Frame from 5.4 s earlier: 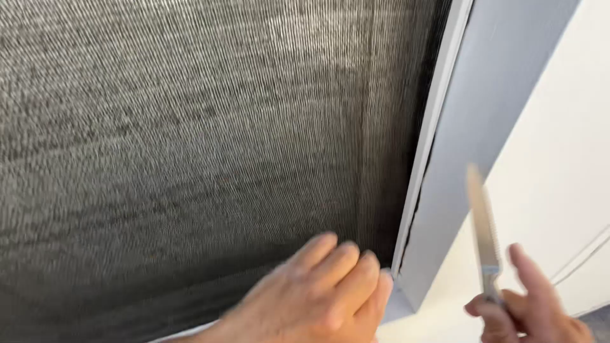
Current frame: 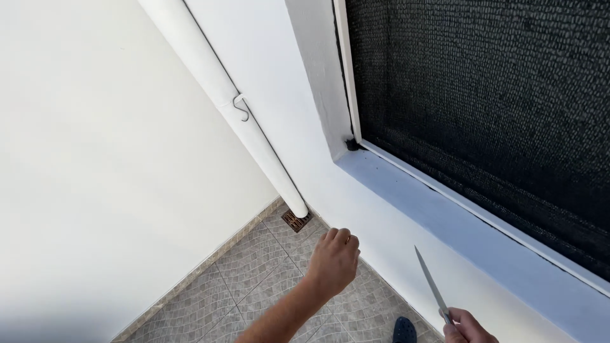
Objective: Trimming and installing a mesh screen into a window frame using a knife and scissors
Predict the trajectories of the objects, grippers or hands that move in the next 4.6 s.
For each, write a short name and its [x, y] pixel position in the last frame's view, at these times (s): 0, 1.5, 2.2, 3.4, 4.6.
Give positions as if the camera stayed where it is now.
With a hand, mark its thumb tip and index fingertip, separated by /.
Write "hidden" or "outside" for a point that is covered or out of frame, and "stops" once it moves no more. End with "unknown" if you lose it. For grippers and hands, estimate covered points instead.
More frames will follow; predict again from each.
silver kitchen knife: hidden [339, 170] [340, 145] [361, 169] [333, 175]
left hand: [355, 251]/[351, 248] [315, 164]/[336, 162] [336, 165]/[348, 144] [341, 165]/[351, 146] [330, 168]/[336, 152]

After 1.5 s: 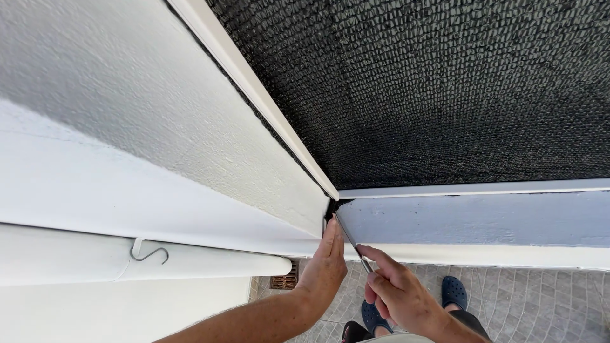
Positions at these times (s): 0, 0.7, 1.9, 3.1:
silver kitchen knife: [359, 254] [353, 239] [379, 233] [349, 259]
left hand: [321, 265]/[337, 241] [362, 260]/[353, 224] [358, 249]/[350, 219] [356, 267]/[338, 237]
right hand: [373, 275]/[355, 251] [346, 230]/[329, 223] [396, 249]/[379, 245] [347, 269]/[345, 273]

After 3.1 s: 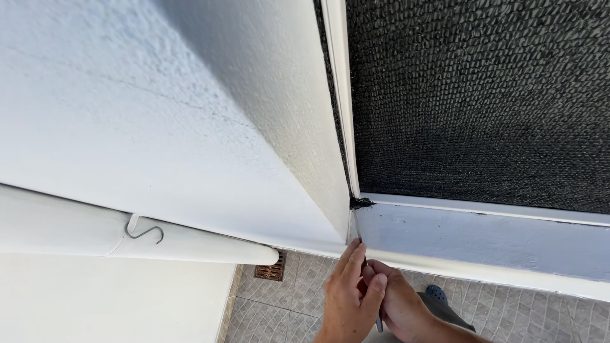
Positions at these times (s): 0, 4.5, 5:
left hand: [380, 277]/[362, 243] [395, 254]/[364, 230] [390, 262]/[364, 236]

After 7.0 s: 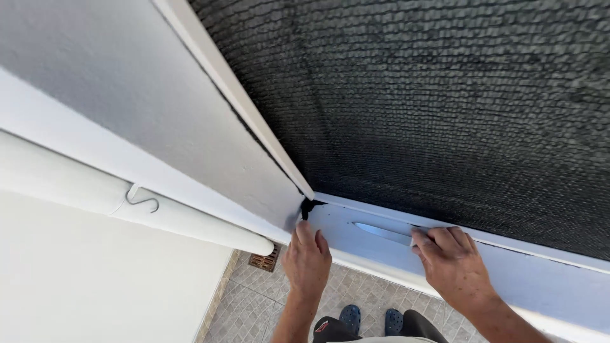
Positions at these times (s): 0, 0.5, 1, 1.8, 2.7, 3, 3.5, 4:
silver kitchen knife: [406, 240] [568, 311] hidden hidden hidden hidden hidden hidden
left hand: [317, 231]/[309, 227] outside outside outside outside outside outside outside
right hand: [415, 244]/[413, 230] outside outside outside outside outside outside outside

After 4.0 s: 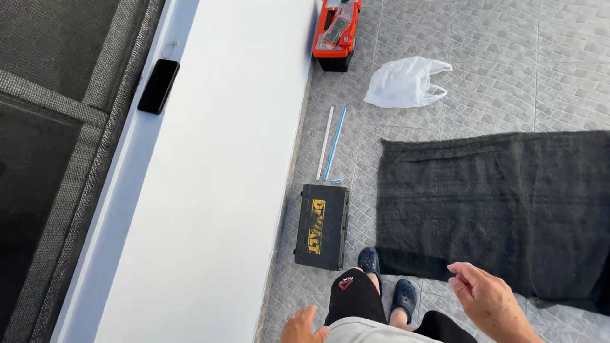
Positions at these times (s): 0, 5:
left hand: [326, 326]/[315, 305] [438, 220]/[442, 238]
right hand: [454, 279]/[450, 270] [295, 182]/[292, 190]

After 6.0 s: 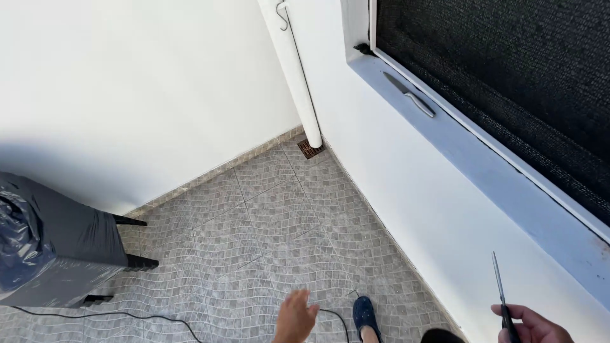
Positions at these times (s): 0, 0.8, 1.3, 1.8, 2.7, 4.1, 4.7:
black-handled scissors: [503, 303] [387, 59] [382, 45] stops
left hand: [315, 293]/[308, 281] [373, 25]/[376, 16] [366, 43]/[369, 36] [364, 31]/[367, 26] [370, 32]/[374, 28] stops
right hand: [509, 330]/[495, 305] [380, 67]/[381, 68] [379, 48]/[377, 54] [378, 45]/[375, 56] [379, 39]/[375, 49] [377, 47]/[375, 53] [376, 48]/[375, 52]

